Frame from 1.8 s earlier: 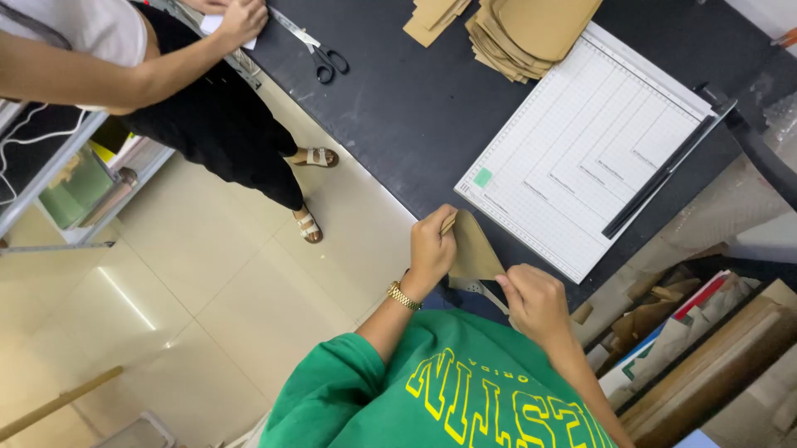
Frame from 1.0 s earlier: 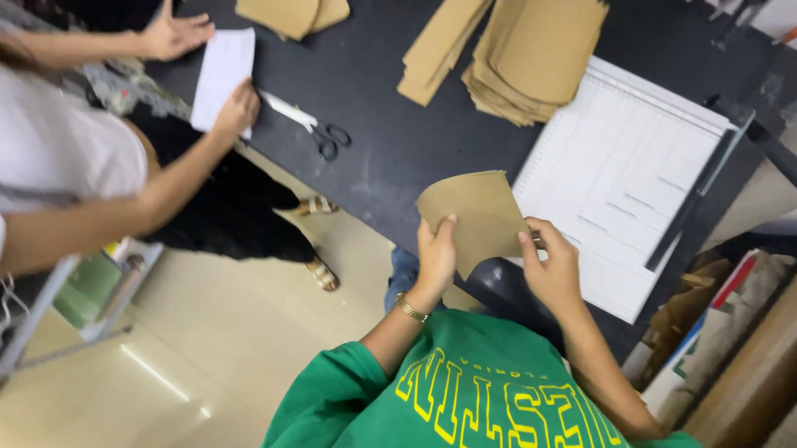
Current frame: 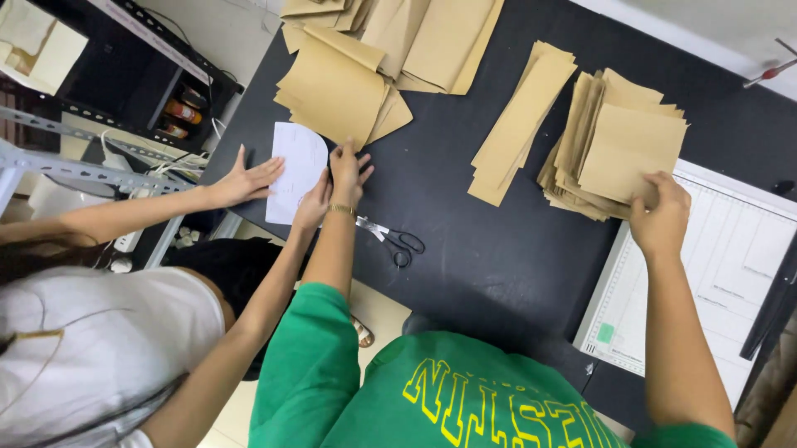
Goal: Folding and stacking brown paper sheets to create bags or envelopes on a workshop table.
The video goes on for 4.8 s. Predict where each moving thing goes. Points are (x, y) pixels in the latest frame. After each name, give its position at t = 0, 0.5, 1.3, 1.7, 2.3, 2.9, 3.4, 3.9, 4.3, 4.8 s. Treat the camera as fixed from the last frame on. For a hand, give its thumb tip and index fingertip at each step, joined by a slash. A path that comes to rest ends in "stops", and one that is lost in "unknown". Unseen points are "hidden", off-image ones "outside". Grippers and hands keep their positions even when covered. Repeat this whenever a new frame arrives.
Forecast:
long creased brown paper sheet: (334, 92) (340, 102) (462, 257) (533, 324) (574, 299) (674, 374) (727, 383) (759, 342) (785, 257) (794, 252)
left hand: (347, 137)/(348, 143) (339, 159)/(343, 169) (402, 293)/(407, 284) (484, 361)/(488, 350) (628, 373)/(609, 357) (673, 393)/(678, 367) (717, 408)/(741, 380) (760, 364)/(778, 341) outside outside
right hand: (640, 197)/(646, 174) (653, 216)/(654, 199) (524, 268)/(525, 231) (606, 326)/(608, 316) (665, 375)/(667, 363) (722, 404)/(722, 394) outside outside outside outside

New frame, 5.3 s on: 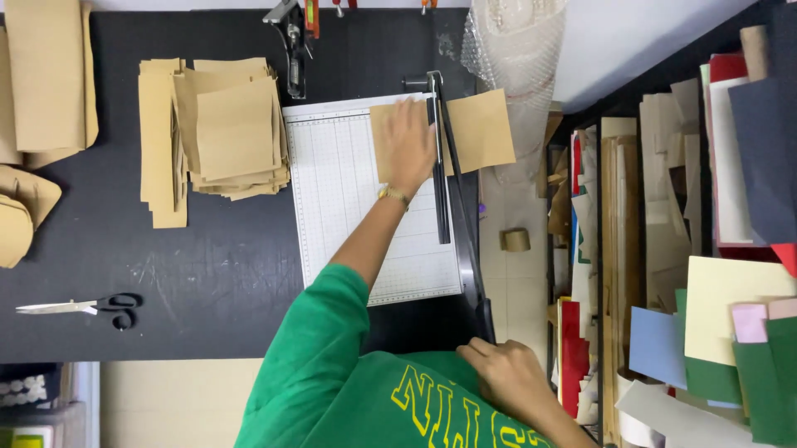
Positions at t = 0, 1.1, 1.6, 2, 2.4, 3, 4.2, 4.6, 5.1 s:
long creased brown paper sheet: (442, 137) (395, 130) (391, 147) (358, 207) (259, 280) (203, 362) (231, 379) (252, 414) (280, 387)
paper cutter's black blade arm: (466, 218) (474, 233) (499, 224) (478, 235) (349, 228) (349, 228) (349, 228) (349, 228) hidden
left hand: (436, 125)/(428, 98) (380, 139)/(365, 134) (370, 164)/(371, 170) (342, 231)/(349, 234) (230, 325)/(240, 304) (109, 446)/(75, 436) (215, 408)/(213, 392) (215, 431)/(216, 415) (231, 420)/(235, 395)
right hand: (498, 361)/(461, 348) (506, 365)/(489, 356) (524, 277)/(544, 279) (521, 272)/(539, 274) (406, 326)/(423, 298) (266, 330)/(255, 316) (245, 383)/(237, 350) (266, 376)/(259, 368) (284, 352)/(287, 339)

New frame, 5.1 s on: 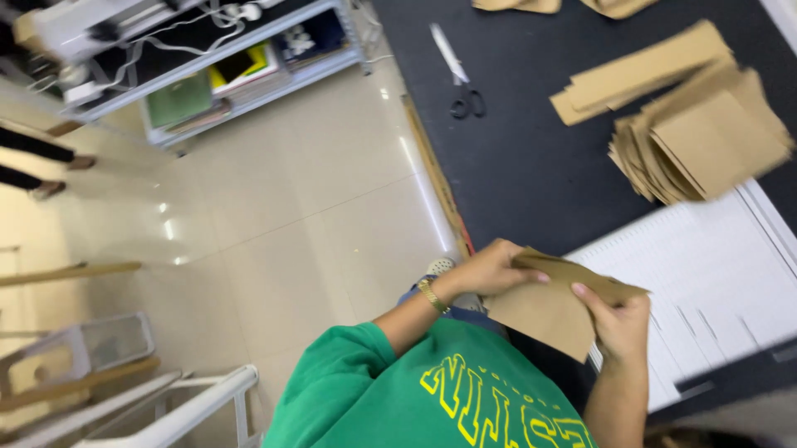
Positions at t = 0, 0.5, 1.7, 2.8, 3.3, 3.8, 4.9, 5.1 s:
long creased brown paper sheet: (560, 301) (558, 295) (550, 319) (621, 305) (610, 305) (607, 289) (739, 143) (746, 120)
left hand: (548, 279)/(555, 268) (549, 280)/(542, 277) (543, 292)/(546, 287) (564, 296)/(596, 283) (588, 299)/(598, 289) (586, 288)/(597, 279) (676, 121)/(690, 96) (695, 128)/(716, 122)
right hand: (574, 286)/(583, 283) (590, 268)/(601, 259) (607, 280)/(617, 268) (602, 300)/(616, 292) (591, 302)/(603, 289) (595, 296)/(620, 280) (746, 175)/(796, 161) (701, 162)/(729, 154)

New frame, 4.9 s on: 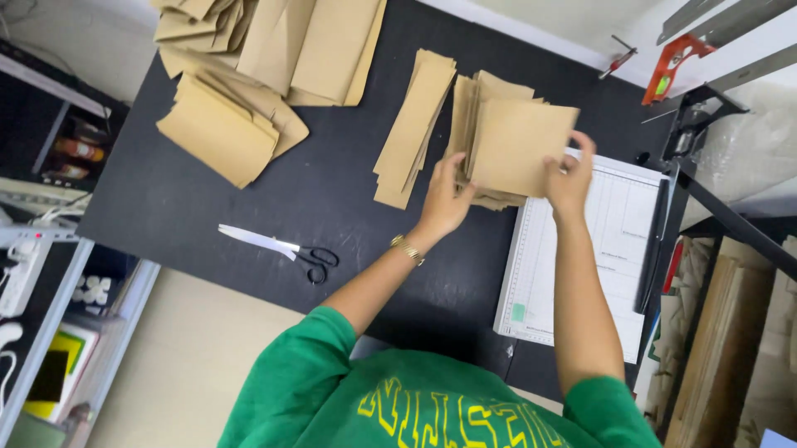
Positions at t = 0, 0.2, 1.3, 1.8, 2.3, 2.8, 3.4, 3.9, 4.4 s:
long creased brown paper sheet: (523, 148) (509, 124) (516, 142) stops
bunch of notched brown paper sheets: (217, 134) (217, 134) (222, 132) (234, 227) (391, 279) (453, 304) (456, 327) (477, 307) (465, 253)
left hand: (477, 182)/(466, 153) (488, 158)/(494, 140) (224, 150)/(212, 153) (260, 236)/(268, 218) (378, 302)/(370, 285) (416, 320)/(406, 293) (435, 345)/(419, 309) (463, 322)/(452, 282) (458, 276)/(439, 251)
right hand: (547, 163)/(566, 136) (509, 162)/(518, 141) (533, 226)/(541, 210) (457, 225)/(458, 209) (452, 272)/(474, 262) (558, 271)/(564, 272) (515, 279)/(510, 280) (504, 269)/(503, 271) (471, 268)/(482, 248)

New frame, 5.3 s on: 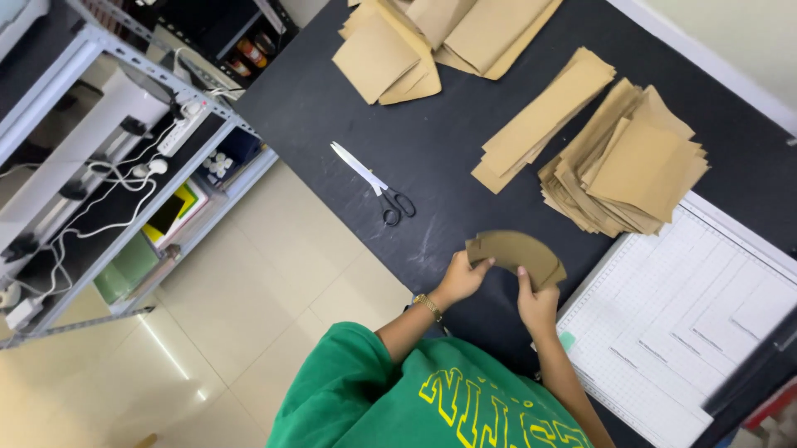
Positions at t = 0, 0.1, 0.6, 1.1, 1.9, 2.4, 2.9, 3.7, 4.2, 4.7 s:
bunch of notched brown paper sheets: (514, 254) (533, 233) (649, 151) (643, 152) (649, 150) (649, 150) (649, 150) hidden hidden hidden
small square brown paper sheet: (375, 57) (375, 57) (375, 57) (375, 57) (375, 57) (371, 45) (355, 92) (636, 159) (655, 156) (621, 174)
left hand: (494, 254)/(499, 247) (507, 247)/(509, 230) (608, 154)/(615, 143) (608, 151)/(578, 125) (435, 107)/(408, 78) (387, 58)/(380, 35) (311, 94)/(302, 66) (515, 186)/(526, 171) (613, 158)/(612, 117) (575, 218)/(628, 172)
right hand: (523, 264)/(527, 257) (545, 259)/(557, 249) (627, 193)/(636, 173) (626, 169)/(679, 152) (660, 250)/(717, 241) (609, 290)/(655, 290) (500, 176)/(527, 153) (673, 132)/(670, 123) (644, 124)/(663, 109) (654, 91)/(649, 109)

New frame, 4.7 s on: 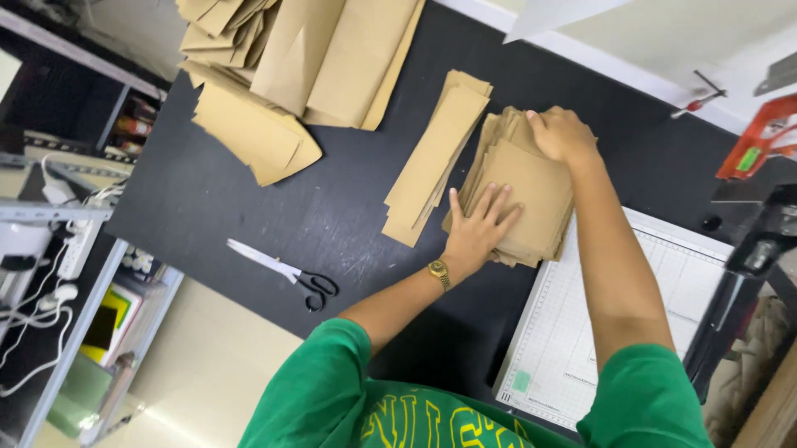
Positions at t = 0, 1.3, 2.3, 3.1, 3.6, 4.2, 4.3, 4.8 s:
narrow brown paper strip: hidden (239, 126) (262, 210) (436, 156) (430, 157) stops
wide brown paper sheet: hidden hidden (271, 133) (271, 133) (274, 137) (280, 184) (286, 194) (286, 296)
left hand: (492, 260)/(524, 208) (268, 180)/(269, 173) (266, 210)/(277, 206) (419, 163)/(414, 149) (266, 130)/(217, 101) (217, 192)/(221, 180) (221, 206)/(224, 190) (210, 270)/(209, 259)
right hand: (528, 110)/(533, 121) (237, 157)/(250, 114) (279, 242)/(284, 225) (434, 293)/(432, 290) (435, 295)/(432, 290) (401, 271)/(402, 268) (356, 250)/(363, 228) (306, 293)/(287, 291)

